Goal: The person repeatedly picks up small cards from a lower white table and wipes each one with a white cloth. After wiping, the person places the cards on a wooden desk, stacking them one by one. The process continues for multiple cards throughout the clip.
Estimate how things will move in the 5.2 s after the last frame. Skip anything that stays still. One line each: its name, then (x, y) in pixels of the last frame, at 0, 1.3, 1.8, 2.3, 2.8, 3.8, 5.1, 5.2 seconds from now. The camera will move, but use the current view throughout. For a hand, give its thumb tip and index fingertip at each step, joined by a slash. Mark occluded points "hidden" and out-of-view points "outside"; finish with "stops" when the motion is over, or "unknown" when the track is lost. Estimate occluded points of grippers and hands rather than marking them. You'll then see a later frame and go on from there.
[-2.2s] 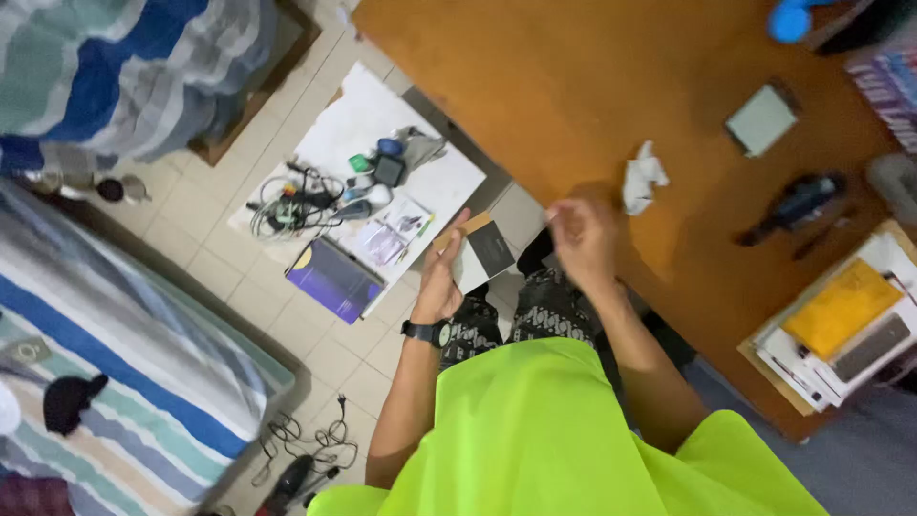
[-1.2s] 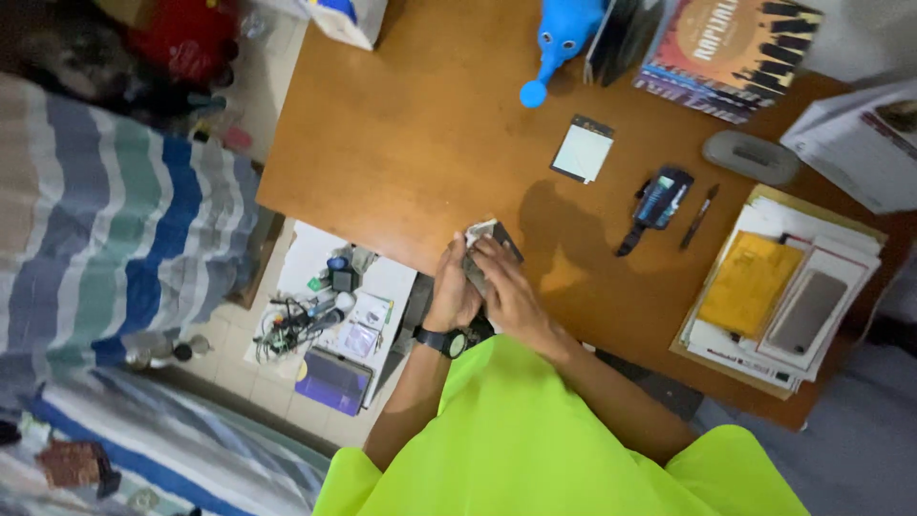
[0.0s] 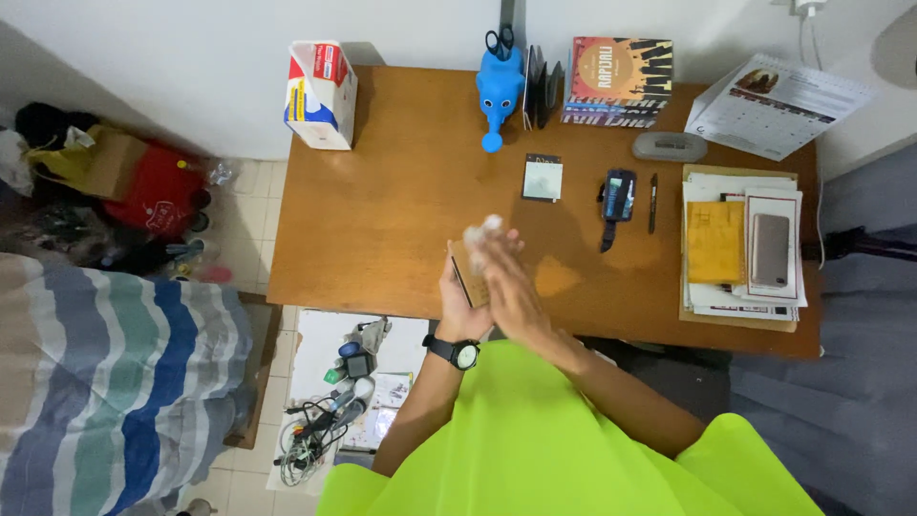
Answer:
crumpled white cloth: (483, 234) (505, 218) (496, 208) (488, 212) (484, 217) (489, 259) stops
black, white and tan card: (467, 272) (502, 242) (487, 243) (479, 240) (472, 235) (440, 250) (540, 177) (540, 177)
left hand: (448, 246)/(493, 226) (488, 203)/(509, 205) (462, 216)/(494, 216) (463, 215)/(487, 214) (471, 214)/(490, 212) (437, 235)/(434, 236) (533, 207)/(519, 185) (531, 208)/(519, 186)
right hand: (487, 275)/(473, 242) (516, 240)/(502, 213) (499, 241)/(481, 209) (496, 244)/(487, 214) (483, 253)/(474, 225) (487, 251)/(492, 240) (552, 186)/(562, 188) (551, 187)/(562, 187)

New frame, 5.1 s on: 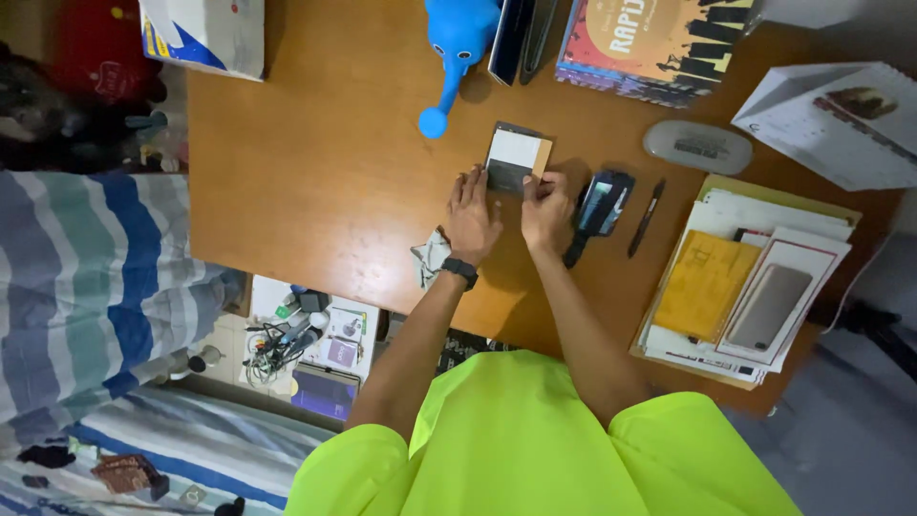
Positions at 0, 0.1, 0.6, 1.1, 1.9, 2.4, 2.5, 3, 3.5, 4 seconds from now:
crumpled white cloth: (431, 257) (431, 257) (431, 257) (431, 257) (431, 257) (431, 257) (431, 257) (431, 257) (431, 257) (416, 302)
white card with microphone picture: (348, 324) (348, 324) (348, 324) (348, 324) (348, 324) (350, 328) (350, 328) (323, 347) (321, 389) (378, 357)
left hand: (497, 205)/(485, 172) (495, 205)/(485, 172) (474, 232)/(461, 202) (374, 361)/(372, 350) (356, 368)/(335, 356) (360, 368)/(339, 356) (361, 367)/(339, 355) (310, 375)/(312, 364) (294, 390)/(304, 372) (353, 357)/(372, 342)
right hand: (530, 177)/(543, 178) (528, 179)/(543, 178) (516, 204)/(528, 200) (375, 349)/(369, 345) (350, 337)/(351, 318) (359, 328)/(360, 324) (358, 327)/(359, 324) (331, 350)/(336, 344) (368, 347)/(365, 340) (397, 318)/(382, 319)

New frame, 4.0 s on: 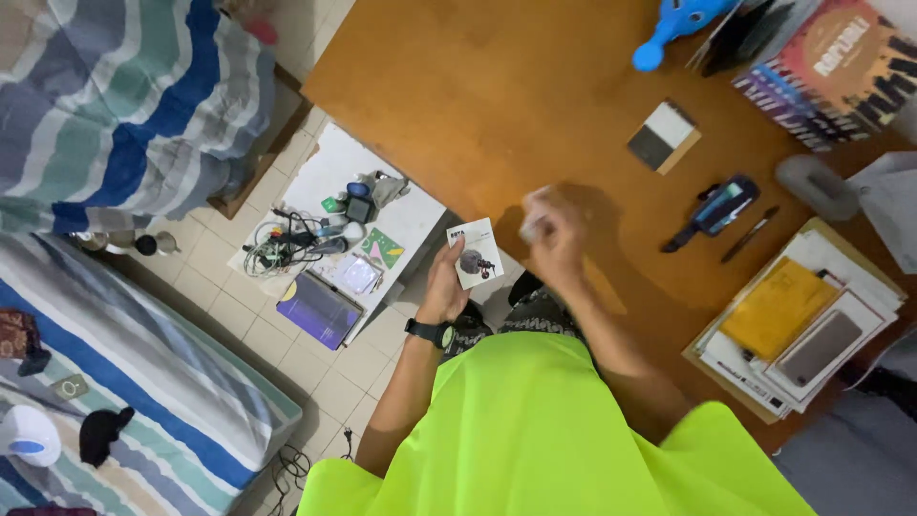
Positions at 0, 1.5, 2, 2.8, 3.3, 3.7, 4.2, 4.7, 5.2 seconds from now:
crumpled white cloth: (536, 215) (541, 183) (571, 148) (591, 158) (635, 166) (636, 188) (640, 173) (556, 182) (538, 176)
white card with microphone picture: (474, 254) (552, 170) (578, 182) (608, 173) (594, 174) (595, 188) (588, 190) (566, 164) (516, 173)
left hand: (463, 237)/(473, 238) (531, 140)/(584, 134) (575, 156)/(607, 162) (585, 161)/(604, 159) (581, 147)/(591, 139) (598, 171)/(597, 166) (574, 173)/(581, 158) (551, 150)/(569, 132) (510, 126)/(566, 129)
right hand: (531, 214)/(522, 206) (519, 222)/(533, 175) (535, 211)/(566, 155) (606, 205)/(618, 163) (672, 164)/(667, 160) (630, 190)/(642, 199) (665, 199)/(674, 175) (564, 206)/(569, 178) (529, 230)/(550, 177)

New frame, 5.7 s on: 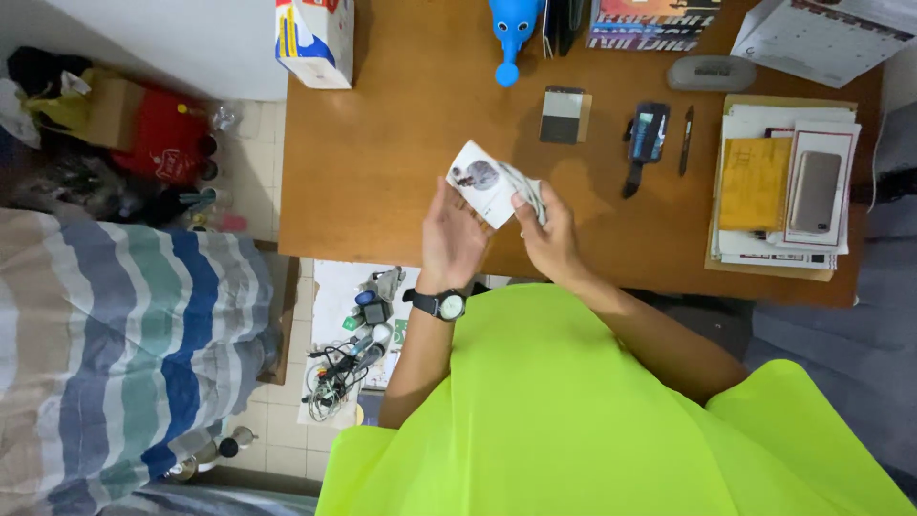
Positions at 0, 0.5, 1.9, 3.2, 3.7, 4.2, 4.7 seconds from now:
crumpled white cloth: (524, 188) (476, 187) (513, 228) (512, 220) stops
white card with microphone picture: (483, 183) (460, 196) (461, 212) (563, 116) stops
left hand: (439, 178)/(471, 173) (454, 191)/(452, 179) (445, 209)/(446, 201) (545, 137)/(538, 127) (541, 142)/(531, 130) (473, 310)/(470, 300) (437, 373)/(423, 367)
right hand: (518, 197)/(518, 195) (493, 212)/(475, 173) (520, 203)/(523, 208) (577, 123)/(584, 115) (586, 133)/(597, 119) (486, 296)/(481, 291) (431, 344)/(430, 339)

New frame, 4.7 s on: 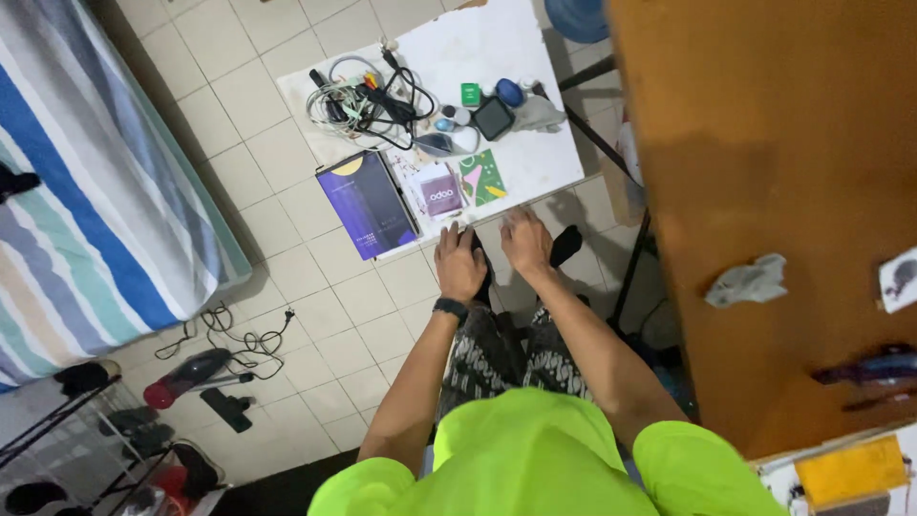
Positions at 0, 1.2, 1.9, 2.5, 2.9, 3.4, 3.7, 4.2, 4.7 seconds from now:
crumpled white cloth: (748, 281) (748, 281) (766, 276) (854, 315) (864, 390) outside outside outside outside
green patterned card: (481, 178) (495, 187) (612, 307) (845, 377) (913, 379) outside outside outside outside
left hand: (479, 252)/(472, 228) (471, 212)/(464, 196) (636, 298)/(640, 277) outside outside/(916, 364) outside outside outside outside
right hand: (505, 224)/(508, 217) (508, 200)/(509, 198) (746, 301)/(776, 278) (892, 385)/outside outside outside outside outside outside

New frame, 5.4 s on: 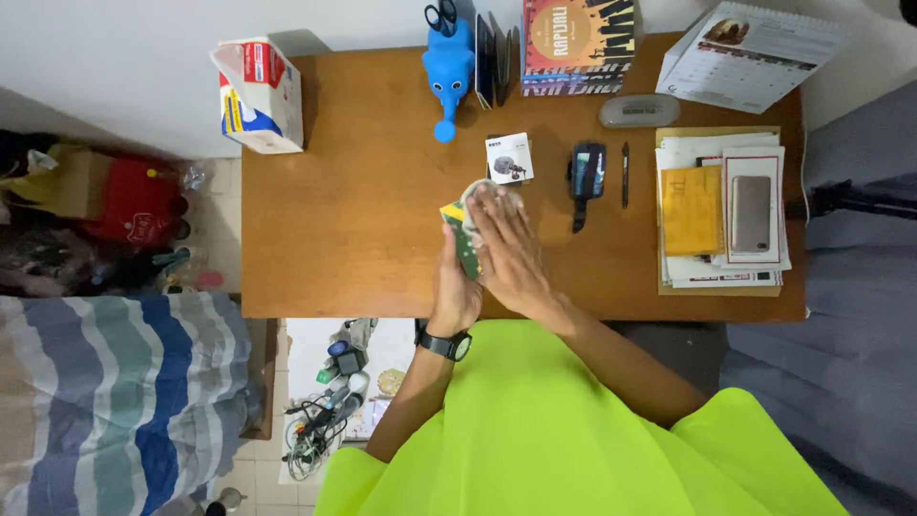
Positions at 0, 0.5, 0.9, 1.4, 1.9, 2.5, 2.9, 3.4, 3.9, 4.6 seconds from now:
crumpled white cloth: (483, 199) (497, 249) (466, 241) (485, 253) (472, 258) (488, 249) (498, 258) stops
green patterned card: (464, 238) (467, 240) (446, 243) (446, 254) (432, 258) (415, 259) (482, 225) (510, 153) (508, 151) (500, 153)
left hand: (446, 215)/(475, 209) (466, 232)/(446, 218) (428, 247)/(468, 232) (414, 237)/(447, 240) (416, 249)/(430, 252) (412, 260)/(413, 252) (479, 223)/(478, 217) (496, 169)/(489, 151) (495, 173)/(490, 148) (468, 207)/(455, 186)
right hand: (479, 239)/(468, 199) (483, 260)/(481, 232) (455, 288)/(445, 252) (461, 261)/(466, 232) (445, 250)/(455, 247) (465, 259)/(495, 236) (498, 237)/(501, 225) (526, 165)/(532, 162) (517, 174)/(524, 156) (508, 211)/(505, 192)

